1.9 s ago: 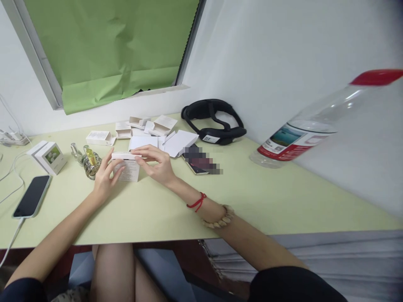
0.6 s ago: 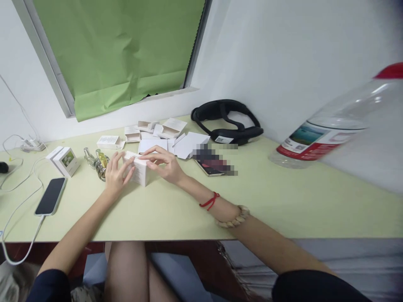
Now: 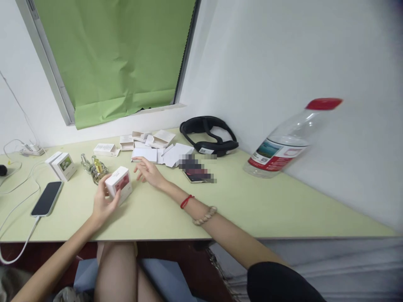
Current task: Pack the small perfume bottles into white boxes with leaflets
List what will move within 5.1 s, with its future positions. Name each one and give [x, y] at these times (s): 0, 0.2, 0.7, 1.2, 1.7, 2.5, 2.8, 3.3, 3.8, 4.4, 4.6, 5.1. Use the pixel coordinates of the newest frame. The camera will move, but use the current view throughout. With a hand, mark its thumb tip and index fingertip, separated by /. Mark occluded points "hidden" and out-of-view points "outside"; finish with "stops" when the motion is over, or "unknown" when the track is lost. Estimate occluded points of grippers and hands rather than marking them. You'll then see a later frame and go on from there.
white box with red picture: [119, 185] [96, 194] [69, 172] [71, 165] stops
white folded paper insert: [145, 154] [145, 154] [145, 154] [144, 153] [133, 153] [135, 162] [134, 162] [136, 162] [140, 169] [134, 170] stops
left hand: [119, 191]/[111, 176] [94, 200]/[85, 188] [71, 175]/[62, 168] [72, 166]/[65, 160] [133, 186]/[139, 178] [136, 174]/[124, 155] [136, 173]/[129, 157] [135, 167]/[124, 152] [126, 161]/[126, 158] [128, 160]/[132, 159] [127, 161]/[133, 160] [133, 165]/[134, 160]
right hand: [134, 165]/[130, 161] [131, 176]/[127, 171] [131, 180]/[126, 176] [146, 166]/[145, 156] [136, 168]/[133, 161] [136, 165]/[143, 147] [133, 168]/[137, 151] [137, 162]/[133, 161] [146, 154]/[149, 143] [133, 164]/[127, 156] [132, 166]/[128, 156] [132, 166]/[131, 154]

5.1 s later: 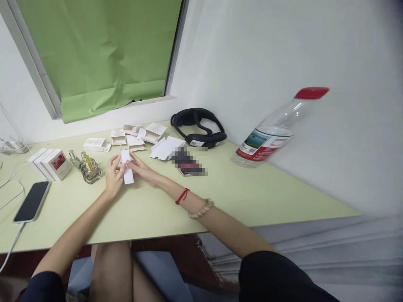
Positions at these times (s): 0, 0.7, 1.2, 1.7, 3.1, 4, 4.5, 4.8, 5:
white folded paper insert: [127, 167] [132, 165] [130, 159] [130, 157] [138, 148] [153, 144] hidden hidden hidden
white box with yellow picture: [96, 144] [96, 144] [96, 144] [96, 144] [112, 155] [124, 166] [120, 157] [117, 160] [116, 163]
left hand: [125, 162]/[125, 155] [131, 167]/[130, 159] [119, 160]/[120, 156] [114, 155]/[112, 151] [125, 166]/[114, 153] [126, 173]/[118, 157] [113, 157]/[119, 156] [114, 158]/[120, 159] [119, 161]/[113, 156]
right hand: [124, 162]/[122, 150] [123, 168]/[130, 144] [125, 171]/[134, 141] [125, 170]/[134, 139] [132, 162]/[144, 135] [142, 152]/[161, 130] unknown

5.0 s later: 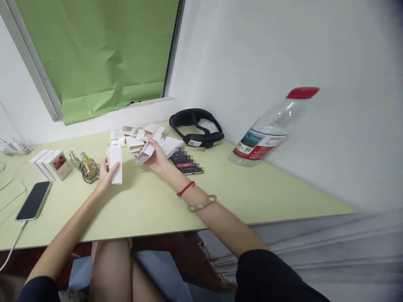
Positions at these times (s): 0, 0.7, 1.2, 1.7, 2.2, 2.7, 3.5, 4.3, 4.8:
white folded paper insert: hidden [145, 148] [146, 145] [148, 145] [142, 150] [124, 154] [119, 151] hidden hidden
white box with yellow picture: [115, 164] [118, 159] [124, 159] [130, 163] [132, 165] [128, 168] [124, 165] [146, 153] [135, 160]
left hand: [117, 162]/[112, 156] [121, 168]/[115, 155] [126, 171]/[125, 165] [133, 174]/[129, 168] [132, 175]/[127, 162] [123, 168]/[116, 154] [115, 164]/[111, 154] [100, 162]/[98, 152] [85, 158]/[87, 165]

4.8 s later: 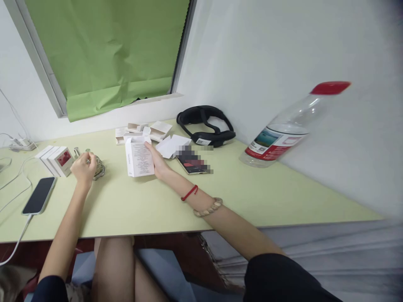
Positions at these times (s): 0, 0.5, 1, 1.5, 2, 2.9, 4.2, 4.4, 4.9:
white box with yellow picture: [140, 157] [138, 151] [131, 153] [123, 157] [123, 159] [122, 159] [123, 165] stops
small perfume bottle with gold cap: hidden [110, 166] [126, 169] [109, 163] [117, 161] [116, 158] [122, 158] stops
left hand: [89, 154]/[91, 161] [119, 165]/[110, 154] [128, 174]/[126, 167] [113, 163]/[112, 153] [119, 164]/[118, 155] [121, 164]/[115, 153] [108, 157]/[109, 150] [108, 157]/[111, 152] [109, 159]/[114, 157]
right hand: [144, 142]/[141, 146] [139, 146]/[143, 141] [134, 155]/[132, 144] [128, 165]/[125, 156] [128, 167]/[123, 159] [127, 168]/[124, 159] [134, 157]/[130, 153] [136, 154]/[131, 156] [136, 155]/[126, 154]

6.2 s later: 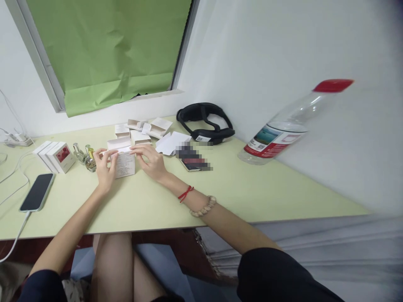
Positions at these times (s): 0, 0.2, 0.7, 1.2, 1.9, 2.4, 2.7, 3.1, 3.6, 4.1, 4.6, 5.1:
white box with yellow picture: [123, 161] [124, 161] [124, 160] [124, 160] [124, 161] [124, 162] [124, 162] [126, 164] [121, 164] [88, 165] [58, 166] [64, 160]
left hand: [116, 154]/[117, 153] [117, 155]/[117, 154] [116, 155]/[109, 146] [115, 156]/[114, 147] [116, 157]/[116, 156] [124, 160]/[117, 156] [125, 160]/[119, 155] [124, 161]/[122, 154] [131, 173]/[122, 153] unknown
right hand: [137, 153]/[128, 156] [136, 153]/[128, 154] [134, 150]/[133, 143] [134, 147]/[131, 143] [134, 149]/[129, 150] [133, 150]/[127, 152] [131, 153]/[125, 154] [131, 152]/[124, 152] [123, 170]/[121, 166] [121, 183]/[120, 178] stops

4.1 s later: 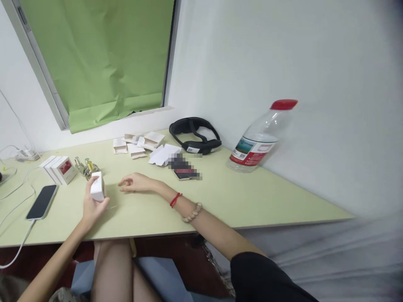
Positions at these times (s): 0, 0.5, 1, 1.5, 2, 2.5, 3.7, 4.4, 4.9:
white box with yellow picture: [89, 176] [63, 177] [68, 172] stops
white folded paper insert: [164, 155] [164, 155] [164, 155] [164, 155] [167, 152] [138, 158] [122, 165] [128, 165] [126, 162]
right hand: [119, 192]/[119, 188] [119, 192]/[118, 188] [120, 191]/[119, 187] [139, 170]/[134, 167] [156, 161]/[148, 154] [139, 158]/[134, 153] [124, 169]/[129, 152] [121, 172]/[134, 151] [129, 161]/[142, 150]

